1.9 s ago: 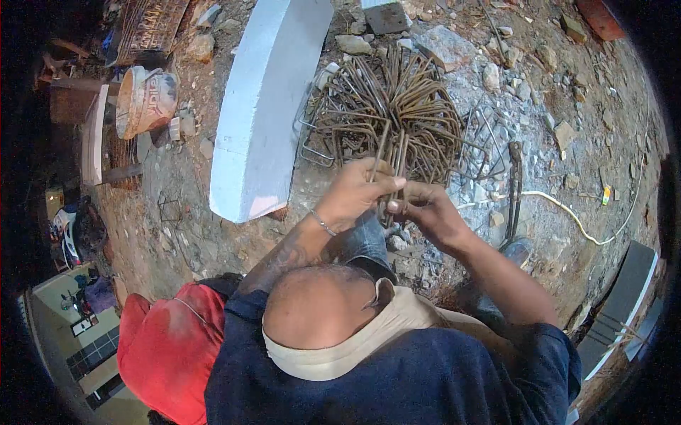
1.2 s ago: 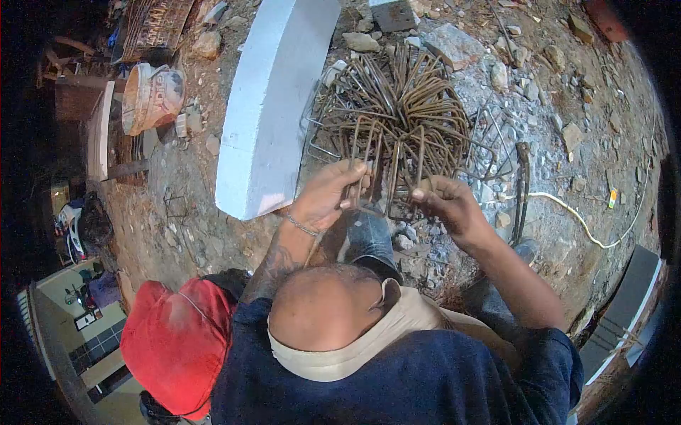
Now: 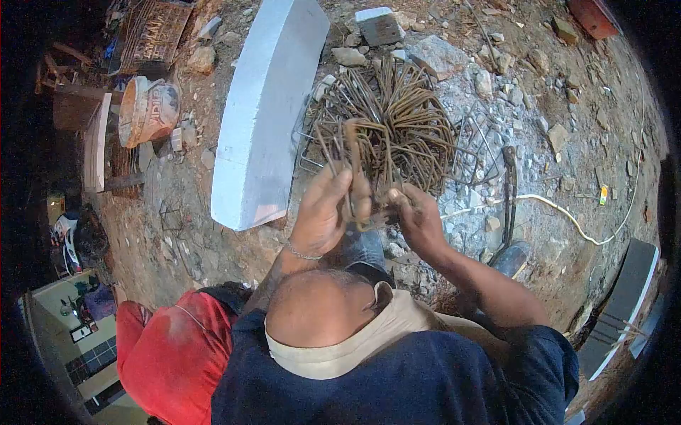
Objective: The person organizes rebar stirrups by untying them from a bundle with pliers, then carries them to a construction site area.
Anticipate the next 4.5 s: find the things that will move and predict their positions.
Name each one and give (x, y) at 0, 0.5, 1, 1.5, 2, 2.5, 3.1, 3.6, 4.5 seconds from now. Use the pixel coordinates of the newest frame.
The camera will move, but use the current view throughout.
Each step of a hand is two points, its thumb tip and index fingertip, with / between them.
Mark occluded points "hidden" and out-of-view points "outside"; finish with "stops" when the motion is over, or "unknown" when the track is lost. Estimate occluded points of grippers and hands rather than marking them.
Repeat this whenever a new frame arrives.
bunch of rusty rebar stirrups: (338, 165) (329, 187) (334, 181) (323, 177) (313, 171) (316, 167) (305, 195) (302, 196) (315, 186)
rusty rebar stirrup: (372, 170) (412, 170) (403, 164) (385, 166) (384, 186) (333, 164) hidden hidden hidden
left hand: (344, 171)/(360, 172) (318, 182)/(326, 185) (318, 175)/(330, 178) (322, 172)/(333, 174) (313, 173)/(322, 173) (319, 172)/(337, 166) (293, 174)/(314, 179) (303, 192)/(316, 192) (320, 191)/(332, 183)
right hand: (397, 191)/(392, 198) (463, 167)/(450, 176) (465, 156)/(453, 168) (451, 173)/(445, 186) (404, 154)/(401, 179) (355, 123)/(332, 140) (346, 225)/(328, 207) (377, 153)/(376, 139) (311, 134)/(315, 150)

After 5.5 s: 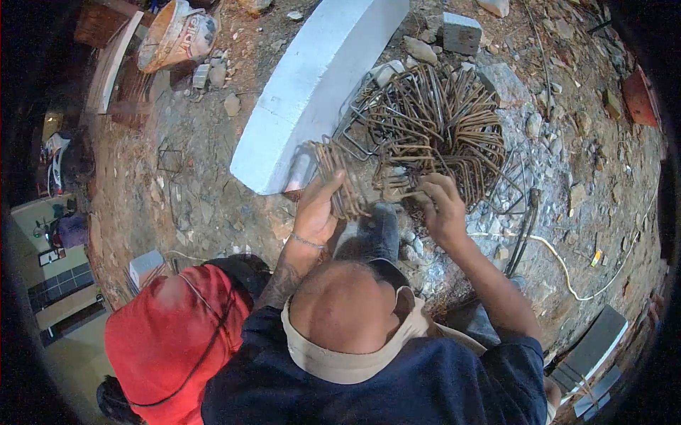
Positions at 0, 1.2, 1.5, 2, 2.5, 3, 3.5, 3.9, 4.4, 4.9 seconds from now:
bunch of rusty rebar stirrups: (338, 178) (360, 172) (358, 174) (345, 180) (335, 178) (342, 177) (340, 179) (341, 185) (338, 181) (346, 181)
rusty rebar stirrup: (404, 175) (424, 165) (411, 170) hidden hidden hidden hidden hidden hidden hidden
rusty rebar stirrup: hidden hidden hidden hidden (405, 142) (408, 157) (395, 176) (365, 187) hidden hidden
rusty rebar stirrup: hidden hidden hidden hidden hidden hidden hidden hidden (387, 144) (398, 161)
left hand: (338, 172)/(347, 168) (359, 168)/(365, 169) (365, 175)/(370, 175) (354, 188)/(357, 183) (341, 182)/(344, 177) (347, 177)/(350, 174) (345, 176)/(355, 174) (343, 183)/(348, 175) (341, 185)/(347, 179) (350, 187)/(356, 178)
right hand: (422, 196)/(424, 187) (467, 166)/(456, 170) (421, 157)/(419, 168) (395, 158)/(396, 155) (401, 165)/(403, 153) (445, 166)/(440, 157) (414, 203)/(413, 189) (394, 199)/(383, 183) (395, 174)/(393, 164) (416, 163)/(404, 164)

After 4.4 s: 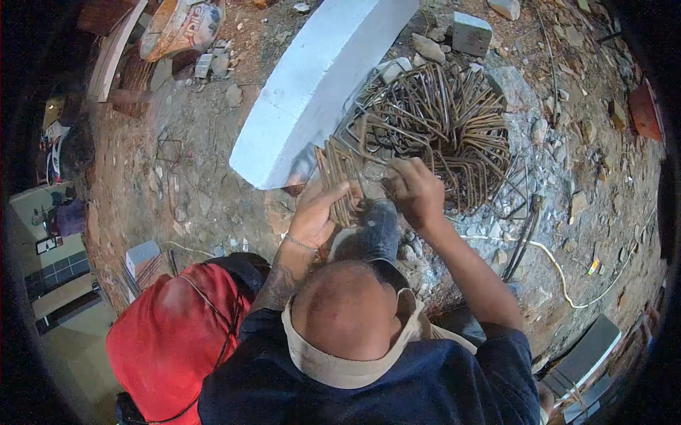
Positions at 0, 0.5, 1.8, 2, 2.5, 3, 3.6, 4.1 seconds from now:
bunch of rusty rebar stirrups: (340, 178) (348, 179) (341, 181) (347, 182) (352, 188) (356, 192) (352, 187) (351, 186)
rusty rebar stirrup: (392, 143) (402, 161) hidden hidden hidden hidden hidden hidden
rusty rebar stirrup: hidden hidden (439, 153) (419, 170) (373, 184) hidden hidden hidden
left hand: (343, 183)/(350, 177) (352, 186)/(359, 177) (344, 187)/(348, 179) (352, 191)/(354, 180) (361, 198)/(363, 184) (365, 208)/(363, 186) (358, 197)/(360, 183) (355, 200)/(355, 184)
right hand: (398, 174)/(397, 164) (420, 163)/(408, 164) (461, 144)/(452, 143) (432, 154)/(425, 157) (376, 174)/(376, 180) (387, 196)/(384, 189) (435, 197)/(434, 187) (442, 177)/(433, 177)

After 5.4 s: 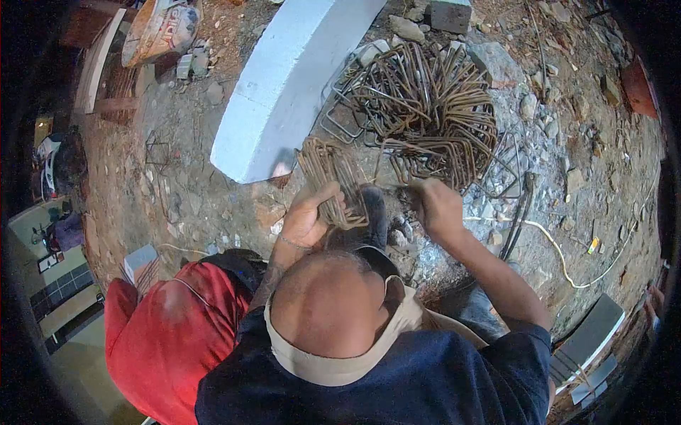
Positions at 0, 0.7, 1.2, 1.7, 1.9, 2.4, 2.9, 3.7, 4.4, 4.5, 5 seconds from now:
bunch of rusty rebar stirrups: (331, 183) (328, 177) (334, 174) (335, 175) (338, 185) (333, 181) (335, 178) (347, 178) (339, 181) stops
rusty rebar stirrup: (404, 168) (421, 147) (419, 130) hidden hidden hidden hidden hidden hidden hidden hidden
rusty rebar stirrup: hidden hidden hidden hidden hidden (412, 167) (388, 165) hidden hidden hidden hidden
rusty rebar stirrup: hidden hidden hidden hidden hidden hidden hidden hidden (410, 151) (417, 157) (410, 166)
left hand: (331, 182)/(335, 178) (333, 182)/(335, 174) (344, 182)/(350, 176) (341, 185)/(345, 175) (337, 188)/(342, 181) (336, 185)/(339, 176) (337, 182)/(342, 174) (356, 192)/(353, 179) (346, 188)/(343, 175) (347, 190)/(344, 174) (352, 191)/(346, 172)
right hand: (418, 199)/(413, 186) (437, 163)/(438, 153) (431, 166)/(429, 148) (358, 196)/(355, 175) (405, 192)/(403, 178) (414, 208)/(414, 190) (407, 186)/(411, 177) (390, 174)/(391, 163) (425, 177)/(426, 171) (427, 171)/(426, 173) (415, 170)/(407, 172)

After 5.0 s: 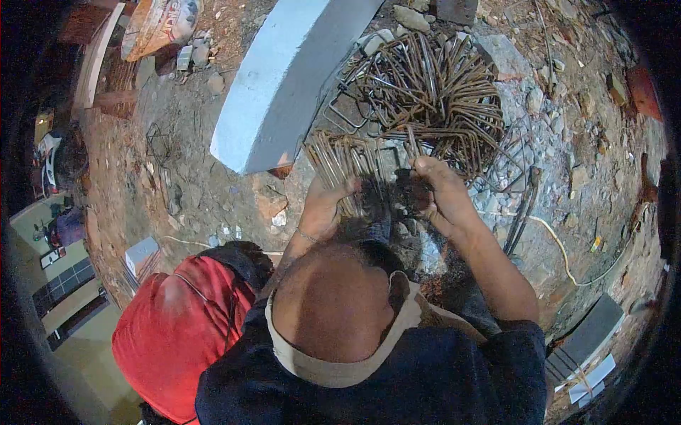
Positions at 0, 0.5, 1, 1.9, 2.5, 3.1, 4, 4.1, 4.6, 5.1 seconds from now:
bunch of rusty rebar stirrups: (345, 174) (344, 171) (350, 175) (344, 172) (344, 172) (346, 172) (346, 169) (346, 169) (356, 163) (359, 155)
rusty rebar stirrup: (415, 157) (395, 162) hidden hidden hidden hidden hidden hidden hidden hidden
rusty rebar stirrup: hidden hidden hidden (422, 145) (425, 148) (375, 176) hidden hidden hidden hidden
right hand: (420, 162)/(412, 163) (403, 174)/(397, 168) (389, 178)/(386, 171) (428, 163)/(431, 163) (428, 161)/(427, 166) (390, 165)/(388, 172) (376, 193)/(376, 175) (372, 200)/(369, 176) (367, 204)/(368, 168) (372, 202)/(368, 165)

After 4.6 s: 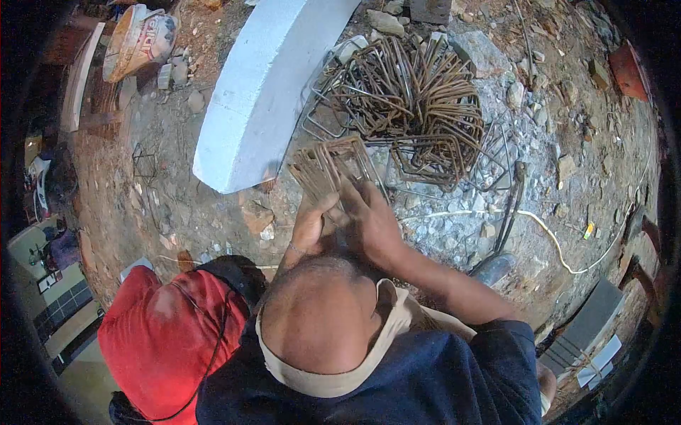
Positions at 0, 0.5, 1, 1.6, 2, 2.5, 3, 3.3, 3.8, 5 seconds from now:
bunch of rusty rebar stirrups: (335, 175) (336, 168) (323, 182) (316, 177) (315, 181) (329, 180) (325, 183) (326, 187) (331, 174) (339, 180)
rusty rebar stirrup: hidden hidden hidden hidden (382, 143) (358, 176) hidden hidden hidden hidden
right hand: (349, 215)/(347, 180) (353, 214)/(345, 178) (432, 191)/(429, 181) (346, 193)/(350, 187) (411, 151)/(405, 154) (380, 173)/(376, 167) (414, 192)/(408, 182) (424, 176)/(421, 169) (357, 184)/(361, 173) (442, 174)/(438, 158)

